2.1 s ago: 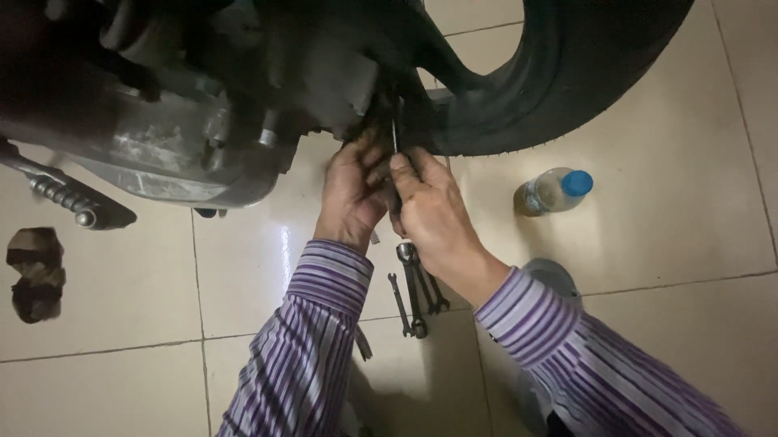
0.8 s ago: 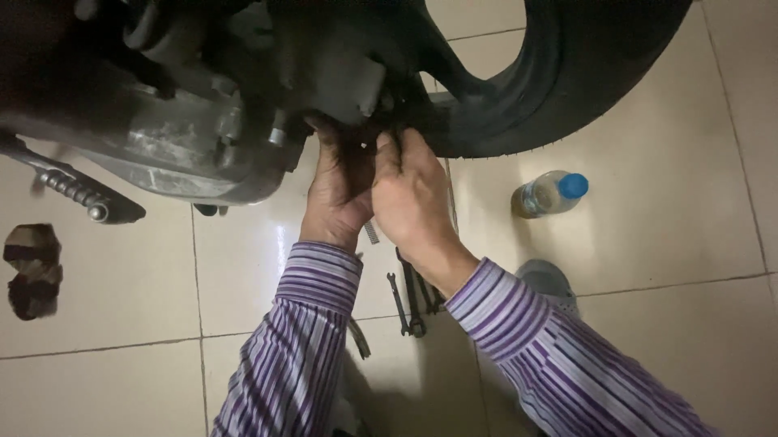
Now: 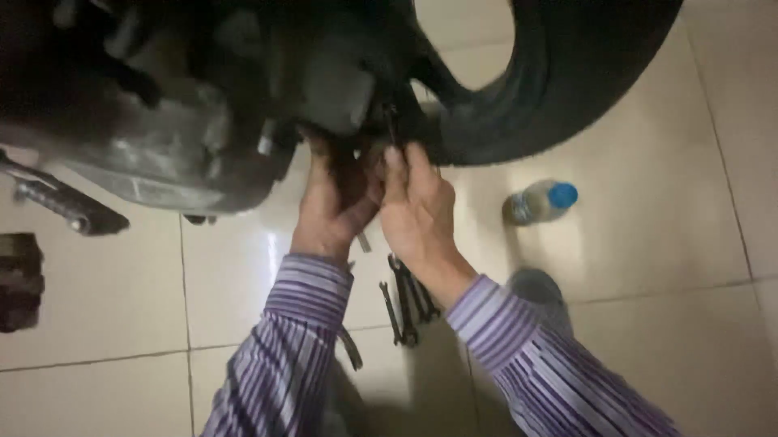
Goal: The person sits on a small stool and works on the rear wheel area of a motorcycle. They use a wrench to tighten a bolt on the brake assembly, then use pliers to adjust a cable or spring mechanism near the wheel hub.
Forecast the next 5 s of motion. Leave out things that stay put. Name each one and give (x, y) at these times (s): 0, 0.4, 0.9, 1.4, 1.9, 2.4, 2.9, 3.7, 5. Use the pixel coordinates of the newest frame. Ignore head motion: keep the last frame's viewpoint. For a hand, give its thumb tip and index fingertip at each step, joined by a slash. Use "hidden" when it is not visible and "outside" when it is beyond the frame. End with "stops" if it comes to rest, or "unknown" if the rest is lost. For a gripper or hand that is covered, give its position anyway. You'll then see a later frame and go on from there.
dark open-end wrench: (393, 127) (404, 119) hidden hidden hidden hidden (433, 140) (443, 213) hidden
left hand: (388, 154)/(385, 119) (309, 111)/(372, 107) (308, 116)/(369, 109) (304, 99)/(373, 89) (303, 97)/(373, 88) (310, 102)/(376, 92) (381, 117)/(370, 118) (374, 129)/(369, 126) (357, 118)/(393, 120)
right hand: (400, 136)/(408, 136) (402, 120)/(390, 141) (393, 115)/(381, 127) (386, 114)/(386, 127) (382, 114)/(386, 125) (392, 102)/(392, 109) (410, 140)/(413, 138) (432, 218)/(438, 210) (401, 135)/(399, 135)

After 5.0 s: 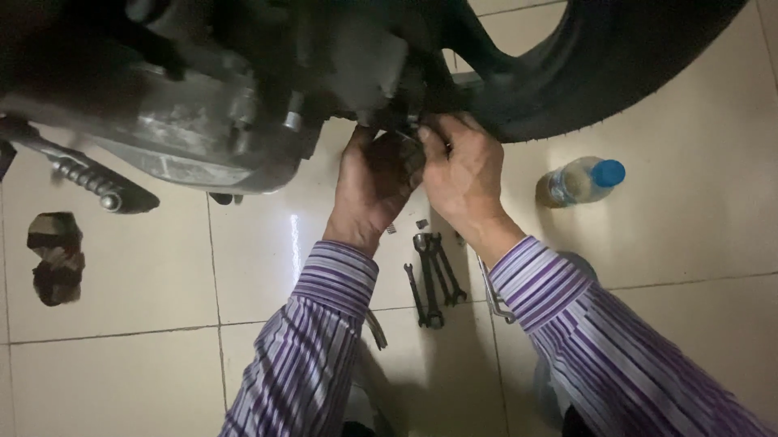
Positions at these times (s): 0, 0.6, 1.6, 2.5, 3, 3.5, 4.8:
slim steel wrench: (407, 137) hidden hidden (402, 153) (397, 160) (439, 136) (479, 256)
left hand: (377, 108)/(413, 111) (332, 110)/(382, 106) (344, 116)/(371, 109) (363, 115)/(385, 107) (379, 125)/(394, 114) (393, 106)/(399, 91) (393, 107)/(397, 100)
right hand: (423, 126)/(421, 126) (390, 155)/(407, 120) (396, 118)/(402, 117) (409, 111)/(418, 120) (409, 112)/(408, 123) (415, 129)/(429, 135) (483, 268)/(483, 261)

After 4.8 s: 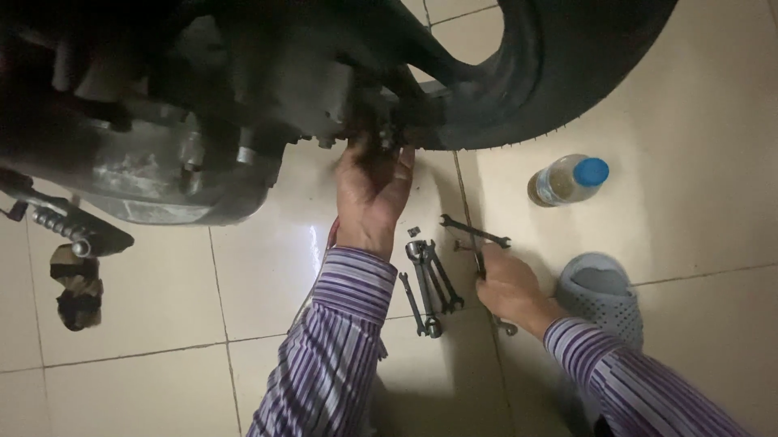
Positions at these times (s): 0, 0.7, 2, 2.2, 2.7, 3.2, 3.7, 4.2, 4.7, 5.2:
dark open-end wrench: (474, 231) (474, 231) (462, 200) (439, 176) (427, 181) (415, 186) (404, 191) (399, 190) (395, 189) (405, 192)
slim steel wrench: (479, 262) hidden hidden hidden (396, 182) (380, 168) (382, 165) (380, 164) (371, 167) (384, 168)
left hand: (365, 125)/(370, 117) (364, 117)/(378, 108) (382, 145)/(378, 134) (400, 162)/(382, 174) (374, 179)/(394, 191) (372, 148)/(385, 153) (376, 133)/(380, 131) (379, 126)/(371, 125) (373, 131)/(374, 135) (392, 130)/(381, 130)
right hand: (484, 274)/(484, 267) (488, 272)/(488, 257) (452, 207)/(454, 204) (434, 192)/(423, 186) (401, 197)/(382, 200) (375, 192)/(374, 216) (372, 169)/(371, 185) (383, 163)/(375, 163) (366, 171)/(366, 203) (374, 178)/(377, 187)

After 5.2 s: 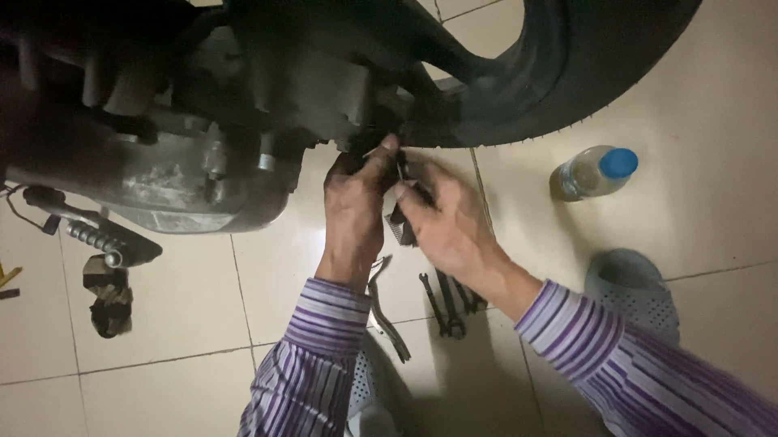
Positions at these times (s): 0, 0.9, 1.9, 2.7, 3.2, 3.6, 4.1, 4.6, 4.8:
dark open-end wrench: (422, 193) (424, 186) hidden (413, 157) (458, 181) (461, 195) (473, 190) (465, 184) (428, 176)
slim steel wrench: (400, 170) (397, 168) (385, 157) (393, 154) (405, 149) (403, 147) (391, 152) (390, 167) (394, 175)
left hand: (407, 131)/(395, 131) (405, 202)/(410, 200) (400, 190)/(401, 175) (412, 162)/(415, 149) (417, 145)/(412, 137) (406, 139)/(403, 135) (407, 156)/(407, 151) (410, 192)/(408, 181) (429, 220)/(440, 212)
right hand: (390, 181)/(393, 190) (378, 181)/(395, 179) (364, 164)/(375, 163) (383, 152)/(393, 150) (418, 173)/(439, 163) (428, 191)/(440, 186) (441, 187)/(447, 190) (435, 173)/(441, 177) (395, 182)/(410, 186)

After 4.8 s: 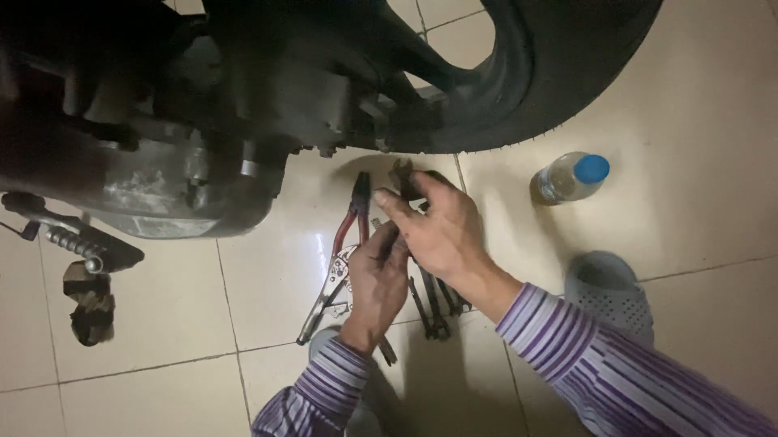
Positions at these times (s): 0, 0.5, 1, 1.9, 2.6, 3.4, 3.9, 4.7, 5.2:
dark open-end wrench: (407, 185) (405, 123) (395, 124) (388, 117) (432, 155) (467, 185) (377, 163) (375, 203) (377, 173)
slim steel wrench: (375, 183) (386, 205) hidden hidden hidden hidden hidden hidden hidden
left hand: (409, 228)/(421, 220) (396, 196)/(407, 207) (378, 111)/(382, 129) (378, 174)/(377, 193) (395, 145)/(388, 143) (393, 128)/(387, 125) (378, 131)/(382, 126) (384, 147)/(394, 148) (386, 140)/(397, 140)
right hand: (374, 191)/(390, 195) (393, 130)/(394, 138) (381, 126)/(376, 125) (372, 116)/(370, 114) (359, 145)/(384, 135) (458, 174)/(466, 175) (377, 121)/(367, 143) (381, 126)/(362, 148) (369, 114)/(355, 126)

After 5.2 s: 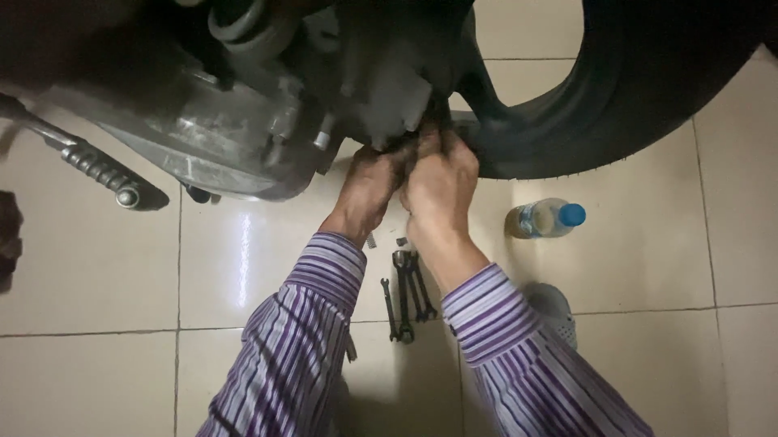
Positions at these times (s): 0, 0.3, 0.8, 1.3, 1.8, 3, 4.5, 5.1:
dark open-end wrench: (422, 174) (428, 158) (437, 131) (424, 183) (418, 185) hidden (428, 180) (426, 173)
left hand: (426, 147)/(427, 149) (425, 141)/(429, 145) (440, 118)/(415, 128) (436, 131)/(427, 149) (426, 134)/(427, 168) (417, 138)/(420, 169) (434, 125)/(428, 136) (408, 164)/(406, 159)
right hand: (436, 121)/(411, 126) (426, 123)/(416, 116) (449, 131)/(430, 148) (431, 131)/(422, 133) (432, 125)/(420, 131) (434, 141)/(467, 133) (443, 142)/(435, 140) (438, 134)/(430, 137)

